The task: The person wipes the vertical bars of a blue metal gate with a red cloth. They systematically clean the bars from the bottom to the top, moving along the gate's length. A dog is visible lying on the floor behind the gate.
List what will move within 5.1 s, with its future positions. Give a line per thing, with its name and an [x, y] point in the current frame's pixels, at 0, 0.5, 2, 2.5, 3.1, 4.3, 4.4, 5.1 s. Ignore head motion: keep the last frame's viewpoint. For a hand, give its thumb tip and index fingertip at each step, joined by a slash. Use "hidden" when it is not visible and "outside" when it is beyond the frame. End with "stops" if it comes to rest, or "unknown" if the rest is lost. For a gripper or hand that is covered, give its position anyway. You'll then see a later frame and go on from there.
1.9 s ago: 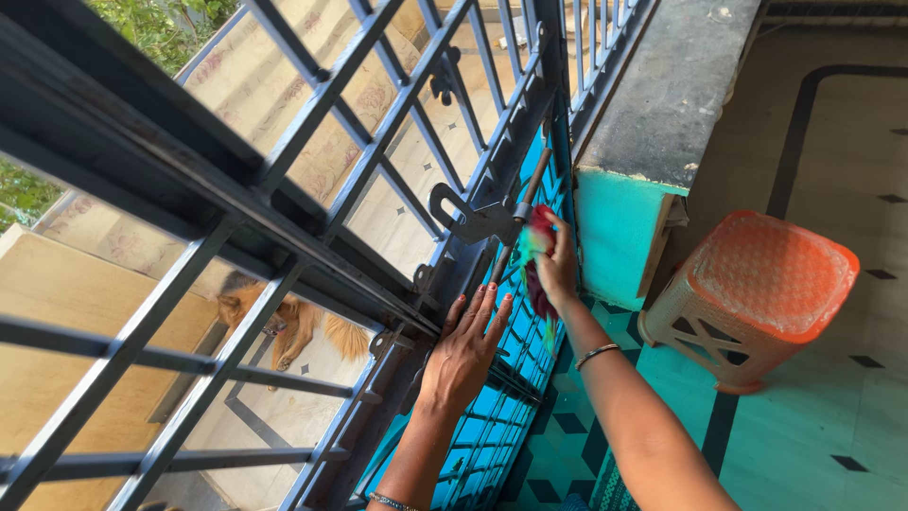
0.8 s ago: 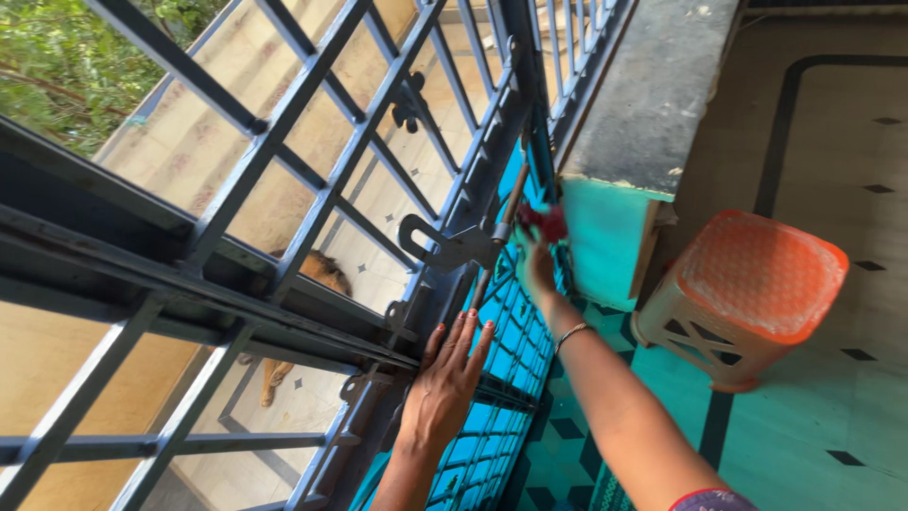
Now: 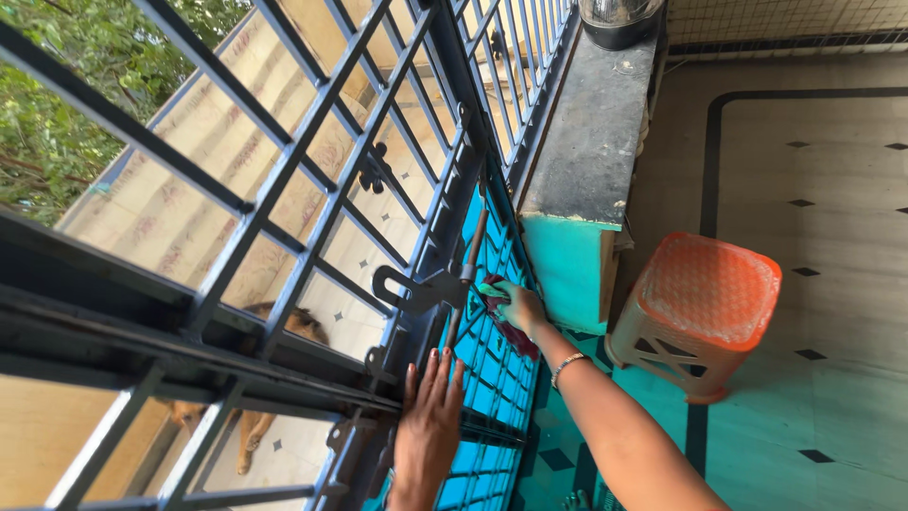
red and green cloth: [504, 309] [500, 263] [496, 237] [513, 225] [501, 211] [499, 212] [498, 215] [508, 272]
left hand: [451, 398]/[458, 360] [494, 293]/[488, 260] [473, 234]/[460, 210] stops
right hand: [499, 306]/[496, 286] [493, 255]/[501, 242] [489, 234]/[496, 213] [487, 243]/[488, 225] [480, 214]/[488, 196] [495, 215]/[509, 197] [489, 216]/[495, 194] [510, 267]/[492, 242]

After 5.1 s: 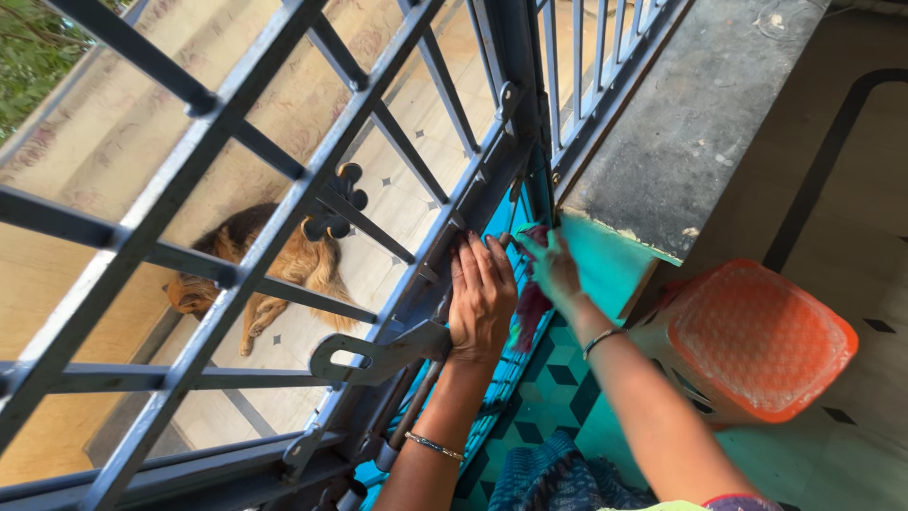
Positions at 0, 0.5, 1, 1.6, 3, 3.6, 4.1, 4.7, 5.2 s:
red and green cloth: [531, 277] [532, 256] [566, 290] [520, 367] [529, 304] [511, 354] [517, 357] [514, 365] [461, 396]
left hand: [493, 263]/[483, 238] [495, 262]/[483, 236] [494, 265]/[484, 239] [494, 262]/[484, 239] [498, 276]/[488, 242] [496, 273]/[487, 241] [505, 276]/[510, 246] [468, 413]/[472, 391] [418, 428]/[411, 399]
right hand: [535, 270]/[520, 237] [522, 273]/[527, 242] [520, 281]/[518, 256] [507, 305]/[515, 296] [498, 327]/[499, 303] [468, 381]/[470, 355] [476, 383]/[473, 350] [484, 391]/[473, 361] [481, 428]/[459, 412]

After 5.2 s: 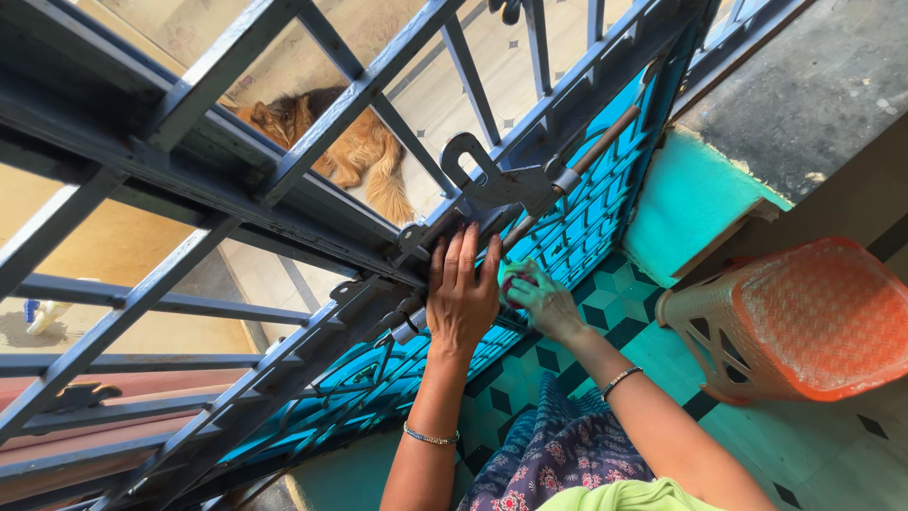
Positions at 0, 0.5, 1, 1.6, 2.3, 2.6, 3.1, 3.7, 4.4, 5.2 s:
red and green cloth: [514, 278] [503, 329] [510, 296] [539, 286] [536, 290] [543, 280] [531, 273] [535, 295] [569, 255] [587, 245]
left hand: [490, 265]/[494, 234] [493, 264]/[499, 236] [485, 256]/[489, 244] [490, 260]/[497, 251] [491, 261]/[497, 251] [491, 262]/[497, 252] [493, 260]/[498, 250] [494, 257]/[499, 249] [510, 216]/[522, 193] [518, 207]/[534, 186]
right hand: [524, 312]/[508, 291] [495, 304]/[492, 267] [522, 304]/[510, 293] [512, 312]/[500, 296] [505, 311]/[493, 300] [546, 276]/[540, 261] [534, 286]/[523, 271] [545, 281]/[534, 265] [580, 260]/[573, 242] [545, 263]/[536, 250]

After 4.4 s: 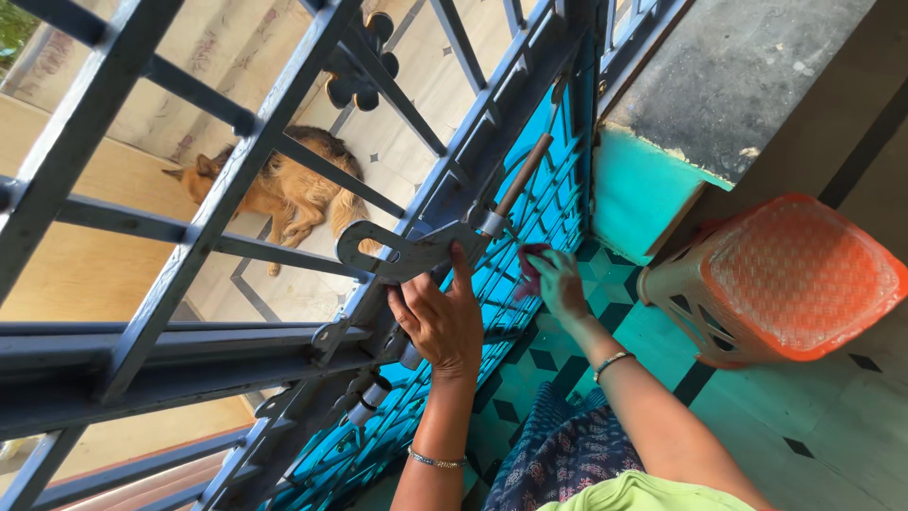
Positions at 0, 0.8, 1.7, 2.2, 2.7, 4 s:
red and green cloth: [529, 270] [545, 256] [543, 245] [565, 220] [562, 245] [579, 188]
left hand: [446, 265]/[449, 243] [451, 255]/[459, 233] [464, 251]/[465, 234] [458, 254]/[466, 233] [459, 254]/[468, 234] [471, 253]/[471, 235]
right hand: [541, 273]/[530, 257] [508, 282]/[497, 271] [526, 254]/[518, 243] [535, 242]/[525, 229] [572, 210]/[558, 196] [578, 176]/[579, 151]

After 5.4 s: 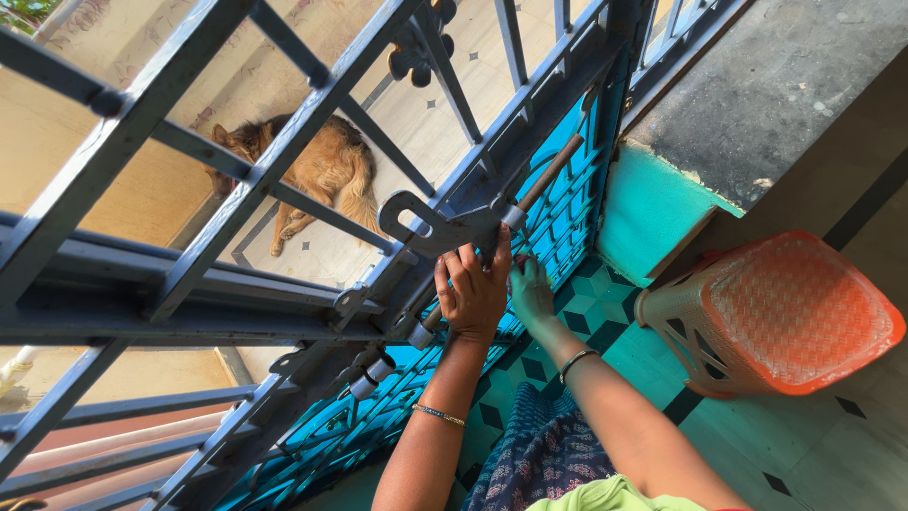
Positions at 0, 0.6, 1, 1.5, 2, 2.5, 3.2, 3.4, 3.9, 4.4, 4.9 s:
red and green cloth: [521, 264] [530, 351] [528, 325] [505, 361] [462, 361] [464, 363] [467, 375] [474, 383] [528, 366] [476, 342] [520, 329]
left hand: [478, 250]/[498, 222] [520, 318]/[526, 298] [529, 356]/[497, 332] [502, 369]/[489, 343] [447, 382]/[447, 371] [452, 392]/[456, 384] [447, 401]/[449, 394] [444, 405]/[447, 397] [453, 353]/[451, 344] [448, 347]/[454, 344] [462, 327]/[456, 336]
right hand: [511, 278]/[510, 263] [514, 307]/[506, 296] [550, 328]/[545, 303] [521, 380]/[509, 339] [448, 355]/[440, 343] [465, 335]/[479, 322] [468, 337]/[458, 313] [460, 332]/[465, 314] [498, 333]/[519, 314] [488, 363]/[484, 340] [525, 309]/[528, 299]

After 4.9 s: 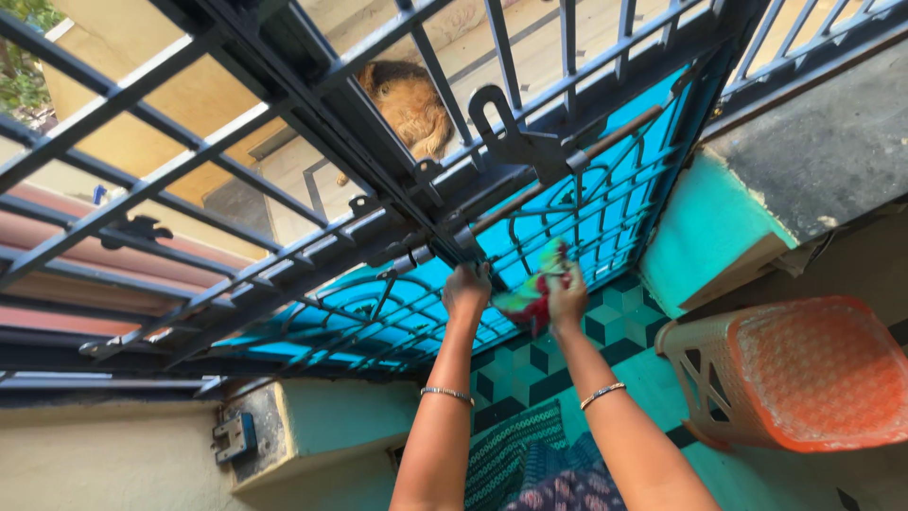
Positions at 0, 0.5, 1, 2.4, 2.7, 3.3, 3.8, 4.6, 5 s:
red and green cloth: [538, 288] [532, 259] [534, 298] [578, 242] [541, 279] [547, 266] [547, 275] [564, 264] [565, 256]
left hand: [487, 261]/[479, 269] [488, 266]/[484, 280] [489, 269]/[486, 288] [487, 270]/[482, 291] [484, 267]/[480, 288] [523, 282]/[524, 267] [523, 269]/[529, 250] stops
right hand: [550, 272]/[556, 264] [492, 257]/[493, 251] [546, 282]/[553, 283] [554, 246]/[556, 231] [536, 279]/[542, 268] [514, 282]/[520, 267] [528, 288]/[529, 279] [550, 273]/[556, 264] [540, 260]/[545, 254]

